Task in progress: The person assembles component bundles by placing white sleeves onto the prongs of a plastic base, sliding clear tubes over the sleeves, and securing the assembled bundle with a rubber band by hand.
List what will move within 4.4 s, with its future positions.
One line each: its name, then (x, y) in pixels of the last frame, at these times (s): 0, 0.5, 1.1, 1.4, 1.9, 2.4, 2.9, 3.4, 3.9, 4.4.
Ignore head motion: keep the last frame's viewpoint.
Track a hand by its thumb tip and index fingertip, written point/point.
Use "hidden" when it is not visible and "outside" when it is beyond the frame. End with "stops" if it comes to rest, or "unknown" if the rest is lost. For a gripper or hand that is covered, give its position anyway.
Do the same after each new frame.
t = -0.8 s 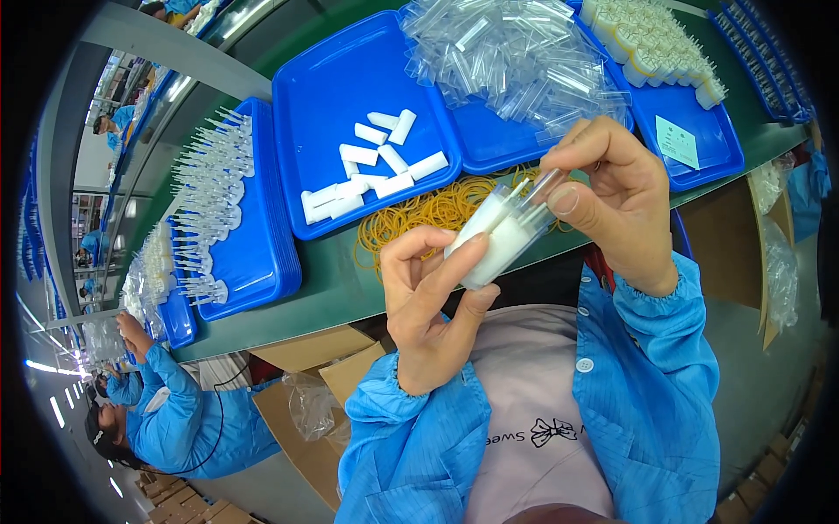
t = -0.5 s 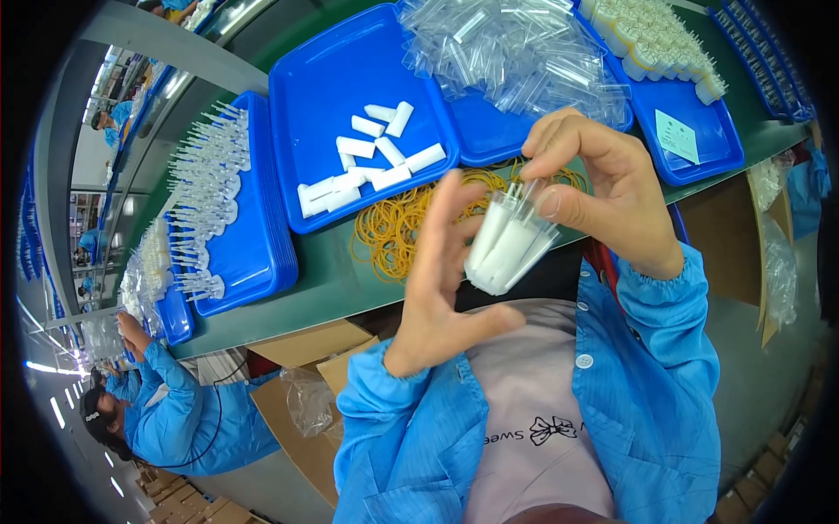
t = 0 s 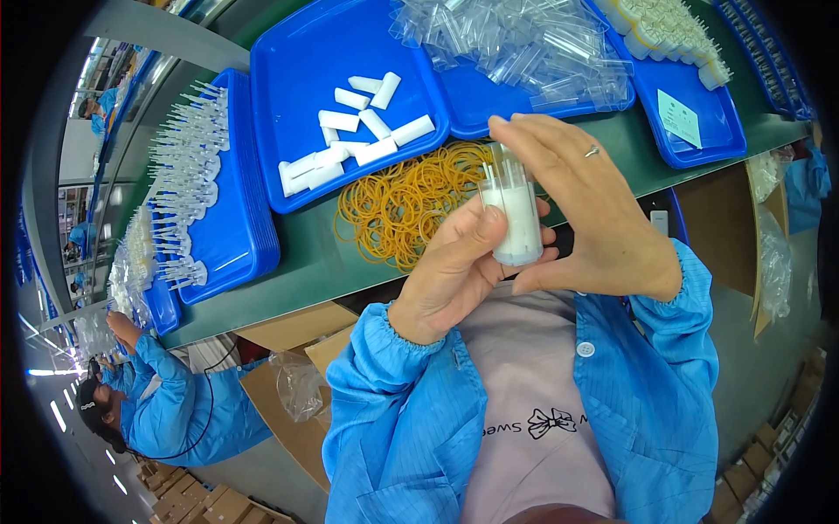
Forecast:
bundle of white sleeves in clear tubes: (511, 212) (493, 239) (401, 236) (363, 233) (521, 205) (531, 223) (492, 228) (546, 267) (522, 220) (535, 220)
yellow rubber band: hidden hidden hidden (530, 183) (532, 162) (539, 243) (554, 240) (540, 223) (526, 206) (536, 219)
left hand: (488, 201)/(526, 183) (462, 203)/(525, 198) (375, 231)/(438, 157) (356, 221)/(376, 145) (552, 220)/(524, 153) (562, 250)/(554, 207) (428, 186)/(509, 173) (529, 250)/(545, 161) (521, 242)/(490, 155) (537, 257)/(482, 156)
right hand: (527, 274)/(501, 125) (499, 272)/(476, 191) (542, 210)/(529, 151) (538, 181)/(539, 175) (544, 162)/(543, 159) (549, 296)/(540, 288) (627, 287)/(606, 226) (529, 285)/(516, 250) (548, 271)/(561, 184) (548, 242)/(542, 169)

